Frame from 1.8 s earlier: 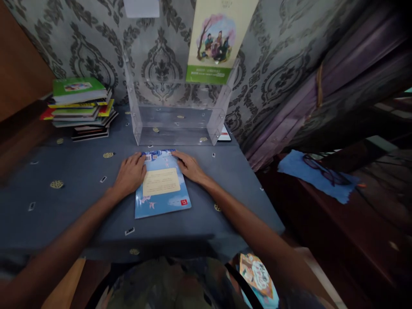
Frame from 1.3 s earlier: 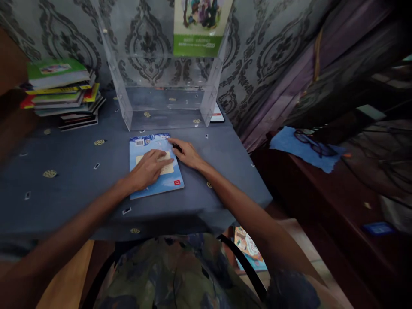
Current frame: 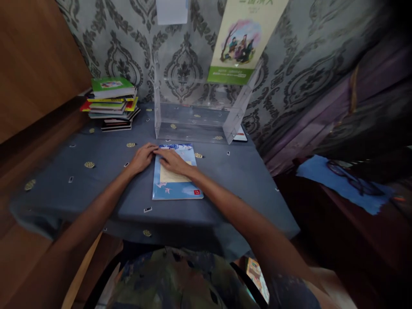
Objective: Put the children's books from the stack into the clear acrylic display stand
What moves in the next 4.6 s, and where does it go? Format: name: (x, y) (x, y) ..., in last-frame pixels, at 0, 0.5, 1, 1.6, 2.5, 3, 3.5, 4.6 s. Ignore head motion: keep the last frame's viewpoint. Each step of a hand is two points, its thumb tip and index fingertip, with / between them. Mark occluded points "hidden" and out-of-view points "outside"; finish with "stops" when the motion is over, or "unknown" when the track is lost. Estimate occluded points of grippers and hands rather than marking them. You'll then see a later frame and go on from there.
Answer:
blue fairy tale book: (176, 172) (176, 172) (176, 172) (176, 172) (177, 173) (177, 206) (181, 208) (181, 171)
left hand: (152, 153)/(162, 149) (151, 152)/(161, 148) (151, 153)/(161, 149) (152, 153)/(161, 149) (154, 168)/(161, 158) (149, 201)/(160, 181) (151, 216)/(161, 186) (171, 166)/(167, 162)
right hand: (161, 160)/(151, 152) (160, 196)/(147, 195) (179, 206)/(167, 193) (189, 169)/(184, 161) (197, 178)/(190, 169) (207, 259)/(198, 210) (208, 218)/(198, 208) (195, 175)/(197, 169)

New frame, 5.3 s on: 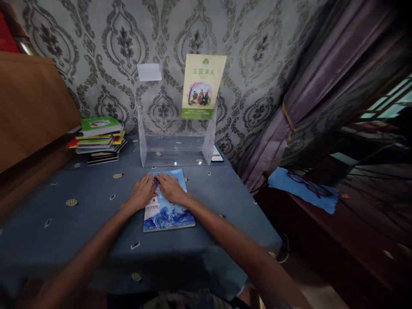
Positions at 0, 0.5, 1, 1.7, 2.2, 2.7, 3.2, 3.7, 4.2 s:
left hand: (154, 185)/(157, 177) (155, 185)/(156, 177) (155, 185)/(156, 176) (156, 201)/(151, 186) (152, 189)/(153, 186) (154, 186)/(156, 182) (160, 180)/(161, 177) (188, 178)/(179, 172) (188, 176)/(180, 173)
right hand: (158, 184)/(153, 178) (177, 180)/(172, 174) (173, 218)/(172, 201) (178, 211)/(178, 195) (181, 202)/(180, 190) (187, 193)/(182, 185) (190, 183)/(183, 178) (192, 175)/(186, 165) (192, 174)/(187, 163)

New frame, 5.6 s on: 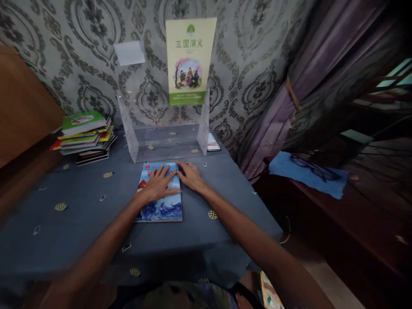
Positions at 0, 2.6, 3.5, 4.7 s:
blue fairy tale book: (160, 191) (163, 185) (164, 181) (163, 180)
left hand: (180, 191)/(176, 171) (147, 161)/(147, 164) (150, 164)/(157, 170) (162, 169)/(158, 164)
right hand: (177, 171)/(174, 163) (178, 167)/(177, 173) (178, 162)/(177, 169) (183, 159)/(178, 164)

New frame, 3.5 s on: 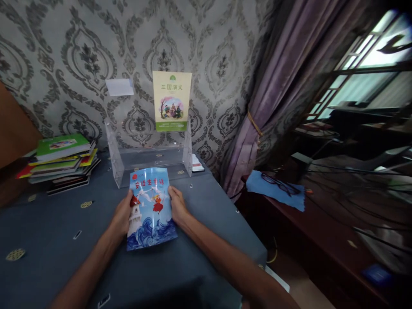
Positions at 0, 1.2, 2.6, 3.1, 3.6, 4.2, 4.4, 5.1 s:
blue fairy tale book: (151, 207) (150, 206) (151, 220) (151, 220) (149, 220) (157, 223) (157, 221) (156, 233)
left hand: (137, 189)/(143, 196) (149, 194)/(145, 189) (177, 213)/(173, 208) (178, 215)/(173, 208) (170, 205)/(168, 199) (158, 194)/(159, 187) (155, 195)/(156, 190) (144, 208)/(141, 206)
right hand: (165, 186)/(164, 193) (170, 183)/(165, 188) (183, 181)/(183, 188) (186, 181)/(183, 188) (182, 200)/(179, 199) (149, 259)/(153, 243) (147, 269)/(149, 254) (179, 229)/(177, 210)

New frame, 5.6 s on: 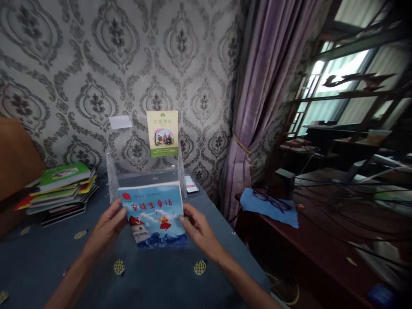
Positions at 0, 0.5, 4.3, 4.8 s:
blue fairy tale book: (156, 216) (157, 218) (164, 133) (164, 133)
left hand: (131, 207)/(136, 199) (133, 212)/(139, 205) (155, 132)/(149, 131) (153, 191)/(173, 180)
right hand: (177, 218)/(173, 218) (180, 219)/(170, 217) (179, 136)/(175, 136) (177, 161)/(173, 162)

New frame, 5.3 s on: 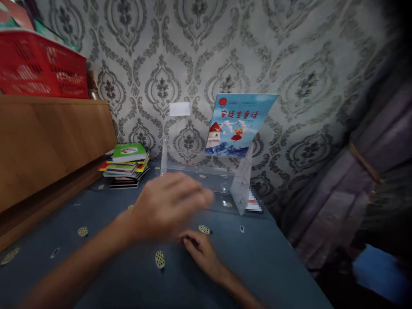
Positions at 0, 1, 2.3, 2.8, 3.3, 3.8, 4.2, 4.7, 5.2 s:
bright green picture book: (129, 151) (128, 153) (124, 236) (185, 263) (202, 261) (203, 261) (201, 260) (197, 256) (198, 261)
left hand: (173, 188)/(187, 179) (128, 163)/(128, 160) (118, 250)/(126, 235) (169, 247)/(174, 231) (178, 232)/(181, 219) (177, 232)/(179, 214) (177, 230)/(179, 214) (181, 226)/(181, 211) (180, 226)/(181, 212)
right hand: (182, 239)/(174, 241) (181, 238)/(176, 242) (138, 230)/(140, 226) (200, 262)/(200, 258) (200, 241)/(195, 234) (191, 226)/(188, 213) (206, 224)/(205, 212) (206, 227)/(205, 213) (218, 267)/(211, 245)

